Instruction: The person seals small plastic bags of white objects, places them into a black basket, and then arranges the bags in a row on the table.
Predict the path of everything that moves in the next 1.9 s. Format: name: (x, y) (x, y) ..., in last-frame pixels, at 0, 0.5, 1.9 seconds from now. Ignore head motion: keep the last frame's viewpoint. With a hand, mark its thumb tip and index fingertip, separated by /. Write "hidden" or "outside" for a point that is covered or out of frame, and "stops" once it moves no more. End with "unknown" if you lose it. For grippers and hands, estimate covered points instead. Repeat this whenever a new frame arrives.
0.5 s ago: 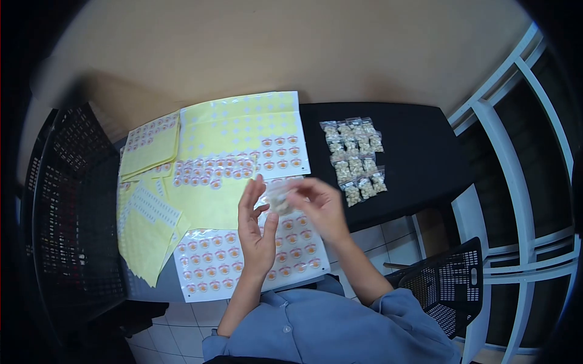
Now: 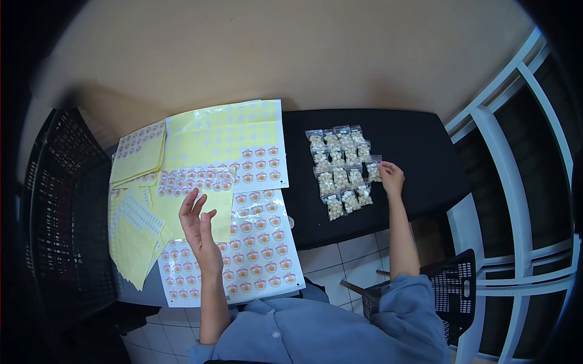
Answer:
left hand: (202, 213)/(193, 192) (187, 230)/(176, 210) (99, 322)/(104, 312)
right hand: (379, 164)/(382, 163) (380, 160)/(386, 162) (55, 265)/(54, 256)

